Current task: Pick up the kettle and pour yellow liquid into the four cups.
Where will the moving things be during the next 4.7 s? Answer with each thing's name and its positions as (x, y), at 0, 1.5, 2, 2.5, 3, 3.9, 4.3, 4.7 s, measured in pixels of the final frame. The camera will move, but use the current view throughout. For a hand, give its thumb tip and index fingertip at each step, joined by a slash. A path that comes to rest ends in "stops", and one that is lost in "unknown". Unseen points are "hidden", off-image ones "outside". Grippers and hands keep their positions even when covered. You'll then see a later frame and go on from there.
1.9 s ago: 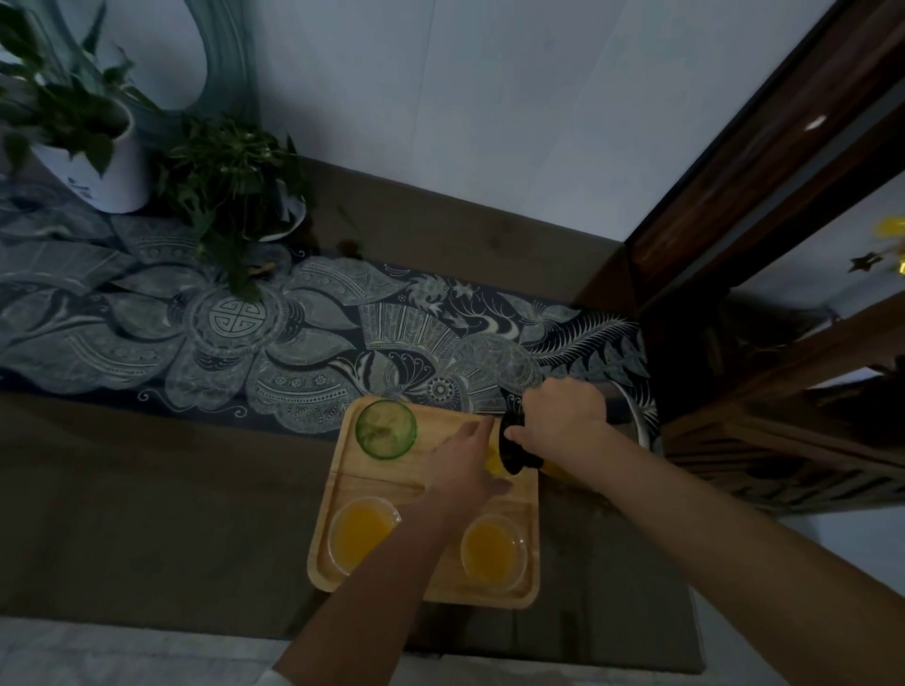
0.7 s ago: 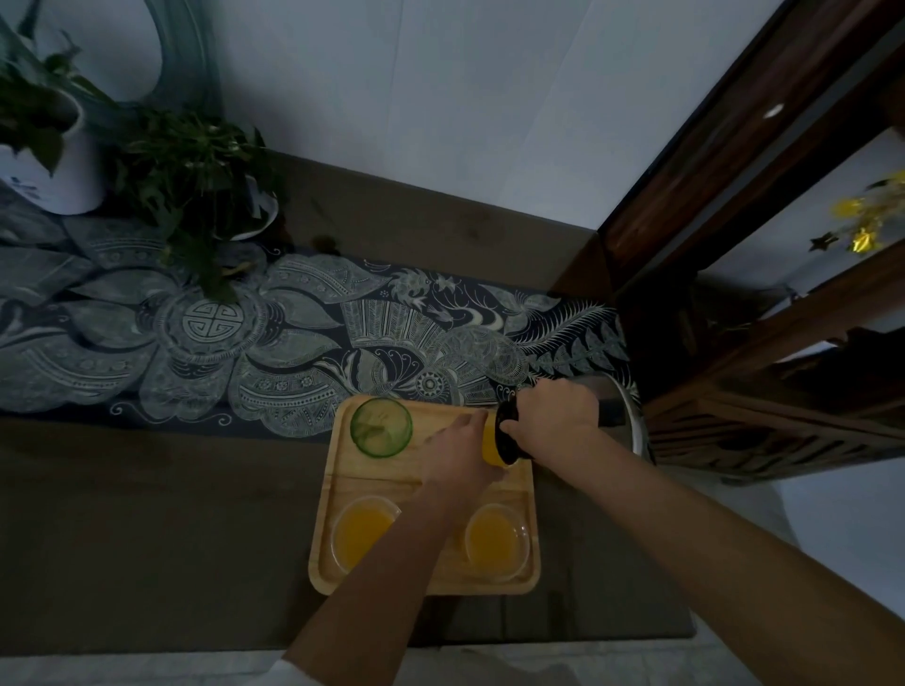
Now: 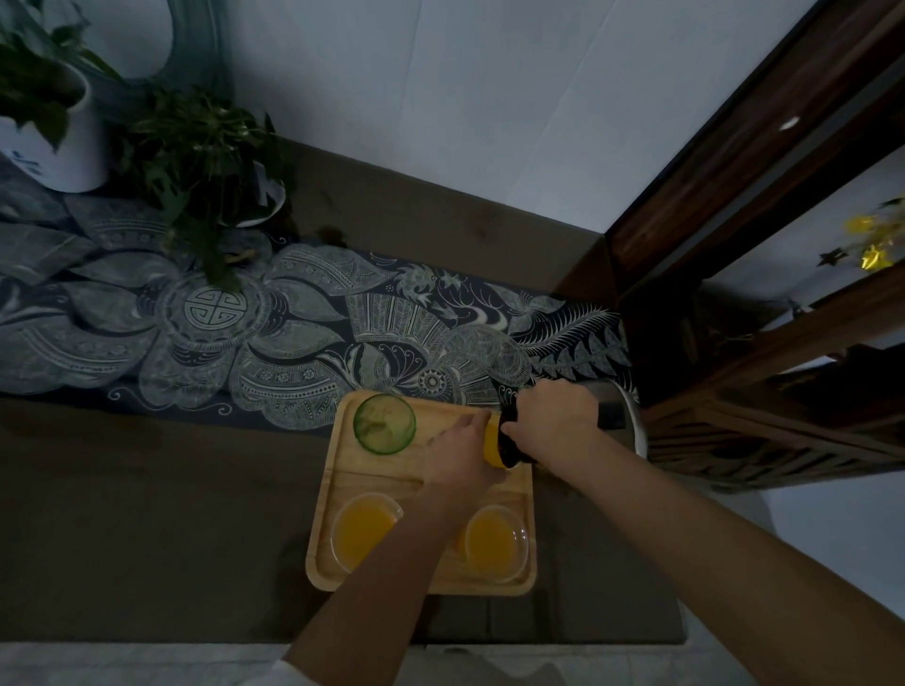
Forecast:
glass kettle with black lid and handle: (574, 433) (596, 468) (603, 393) (459, 345) (432, 365) (442, 362) (436, 365) (434, 372)
left hand: (510, 476)/(491, 411) (504, 486)/(473, 431) (404, 470)/(372, 423) (402, 455)/(361, 389) (406, 453)/(370, 390) (407, 452)/(369, 394) (406, 455)/(371, 400) (402, 455)/(373, 404)
right hand: (506, 416)/(531, 406) (565, 418)/(625, 445) (578, 349)/(645, 368) (434, 348)/(493, 328) (407, 385)/(467, 360) (389, 400)/(435, 384) (385, 403)/(423, 393) (379, 405)/(411, 393)

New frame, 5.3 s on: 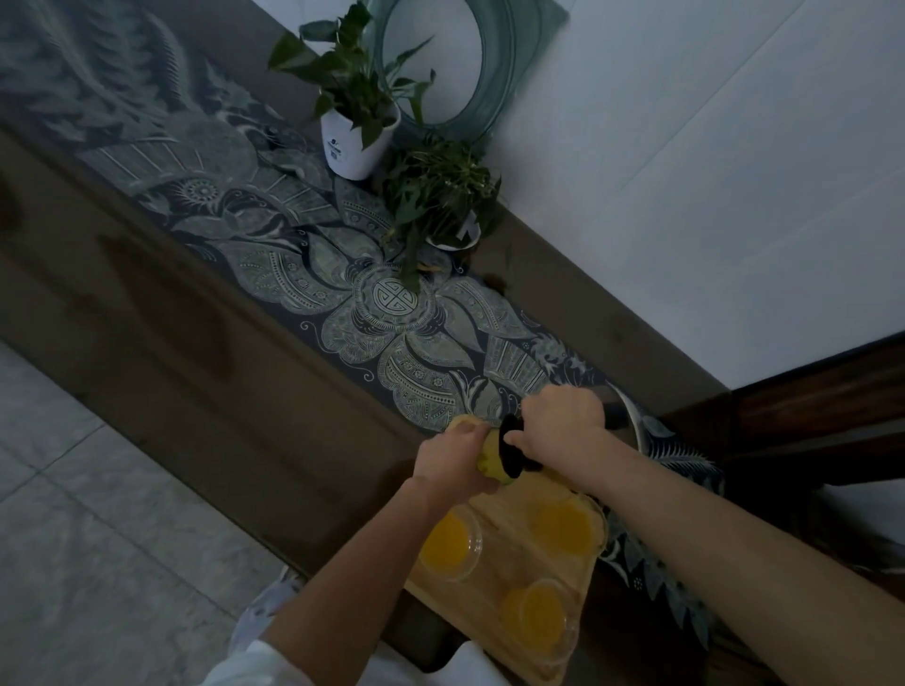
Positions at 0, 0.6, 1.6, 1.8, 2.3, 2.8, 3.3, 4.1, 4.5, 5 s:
glass kettle with black lid and handle: (573, 430) (578, 430) (569, 434) (569, 435) (562, 437) (570, 433) (619, 419) (481, 348) (394, 381) (363, 415)
left hand: (500, 487)/(492, 432) (499, 486)/(489, 423) (497, 487)/(493, 428) (498, 489)/(496, 427) (508, 489)/(501, 424) (509, 492)/(506, 429) (494, 431)/(483, 418) (434, 356)/(451, 348) (350, 353)/(369, 375) (328, 380)/(344, 395)
right hand: (507, 428)/(538, 418) (510, 414)/(532, 401) (508, 409)/(536, 388) (510, 410)/(542, 390) (524, 431)/(577, 424) (549, 440)/(602, 443) (652, 391)/(653, 431) (525, 353)/(495, 388) (389, 389)/(372, 394) (335, 426)/(330, 429)

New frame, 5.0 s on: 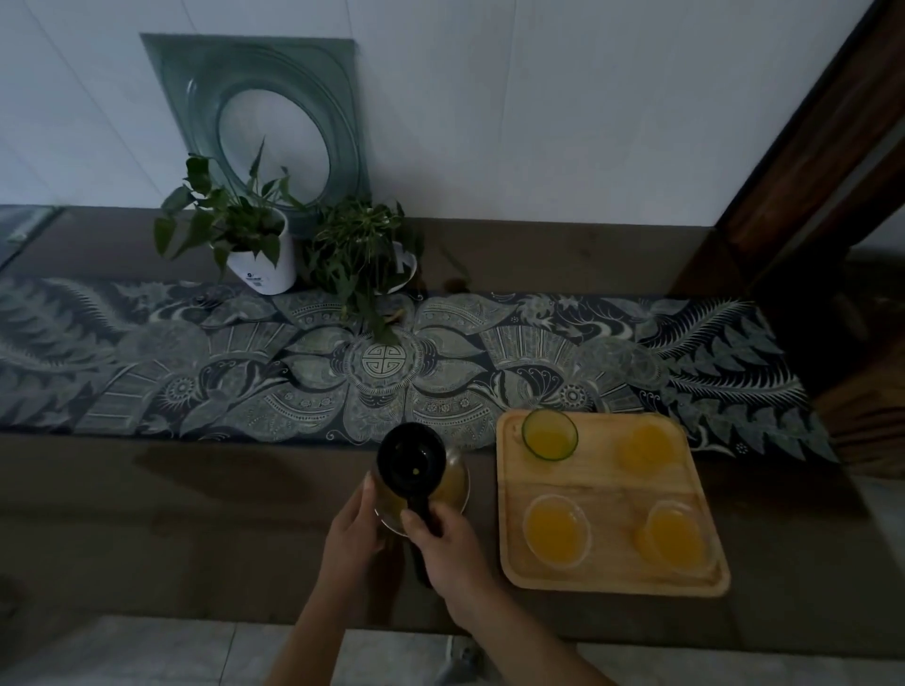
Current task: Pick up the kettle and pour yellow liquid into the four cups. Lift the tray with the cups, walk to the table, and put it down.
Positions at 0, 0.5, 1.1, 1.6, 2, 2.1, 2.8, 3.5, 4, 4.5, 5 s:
clear plastic cup: (557, 532) (557, 532) (557, 532) (557, 532) (557, 532) (557, 532) (538, 532) (535, 536) (537, 538) (535, 542) (538, 535)
left hand: (372, 476)/(393, 477) (379, 473)/(390, 472) (353, 476)/(365, 469) (366, 536)/(359, 534) (462, 558)/(475, 549) (475, 549)/(490, 545) (497, 484)/(504, 492) (511, 488)/(506, 484) (510, 489)/(511, 483) (505, 492)/(506, 484) (507, 485)/(507, 476)
right hand: (402, 510)/(400, 514) (396, 497)/(394, 501) (369, 500)/(372, 514) (441, 512)/(432, 546) (785, 530)/(740, 544) (839, 501)/(802, 506) (688, 500)/(699, 497) (695, 497)/(697, 488) (698, 498)/(700, 491) (697, 496)/(699, 489) (707, 485)/(706, 476)

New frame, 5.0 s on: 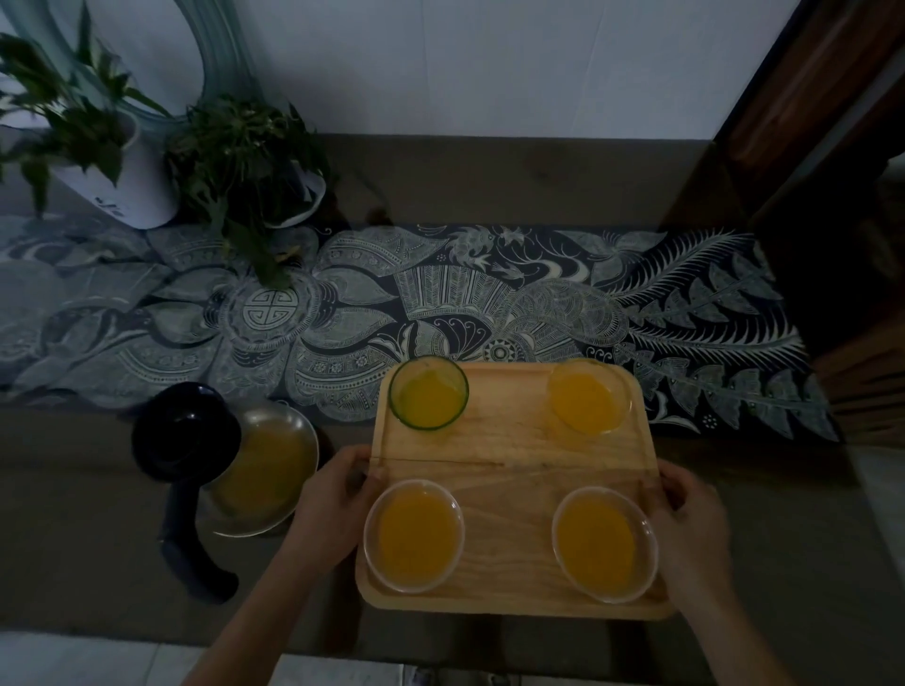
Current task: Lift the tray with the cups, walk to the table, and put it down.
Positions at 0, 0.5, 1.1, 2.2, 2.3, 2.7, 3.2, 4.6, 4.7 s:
wooden tray: (515, 485) (557, 465) (670, 497) outside outside outside hidden hidden hidden
green glass cup: (428, 395) (458, 348) (555, 324) (817, 542) (880, 611) outside hidden hidden hidden
yellowish clear glass cup: (587, 399) (652, 360) (815, 359) outside outside outside hidden hidden hidden
clear plastic cup: (414, 535) (428, 511) (491, 531) (562, 645) (574, 680) outside outside hidden hidden
clear plastic cup: (602, 543) (668, 536) (834, 598) outside outside outside hidden hidden hidden
left hand: (381, 470)/(383, 458) (401, 448)/(400, 421) (462, 452)/(465, 420) (572, 547)/(580, 509) (593, 584)/(609, 545) outside outside unknown
right hand: (648, 474)/(652, 459) (728, 458)/(729, 439) (900, 496)/outside outside outside unknown

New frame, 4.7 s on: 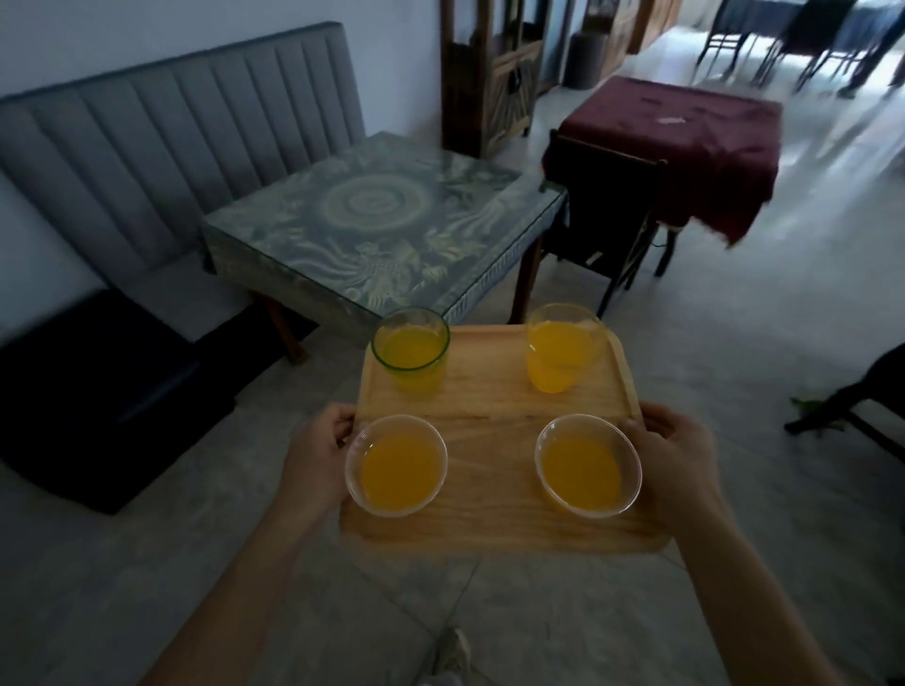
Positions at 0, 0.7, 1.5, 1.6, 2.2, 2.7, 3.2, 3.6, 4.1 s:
wooden tray: (501, 436) (561, 340) (598, 244) (595, 235) (538, 187) (495, 182) (467, 193) (453, 219) (447, 220)
green glass cup: (412, 348) (502, 262) (542, 190) (539, 184) (489, 149) (446, 157) (420, 186) (408, 217) (405, 218)
yellowish clear glass cup: (563, 347) (625, 276) (639, 187) (633, 179) (565, 139) (509, 140) (465, 158) (444, 188) (440, 190)
clear plastic cup: (397, 465) (477, 345) (535, 256) (534, 248) (496, 205) (466, 204) (459, 220) (449, 244) (444, 243)
clear plastic cup: (587, 465) (630, 367) (655, 252) (649, 241) (585, 189) (538, 180) (502, 188) (483, 211) (478, 211)
left hand: (372, 430)/(371, 419) (461, 316)/(462, 309) (520, 236)/(515, 234) (519, 230)/(517, 226) (478, 191)/(473, 186) (443, 187)/(438, 189) (427, 213)/(425, 215) (420, 244)/(417, 246) (417, 244)/(413, 236)
right hand: (624, 420)/(621, 399) (663, 344)/(668, 331) (677, 232)/(678, 224) (669, 221)/(671, 213) (595, 169)/(598, 165) (538, 162)/(537, 161) (492, 170)/(491, 169) (471, 192)/(469, 193) (467, 194)/(463, 195)

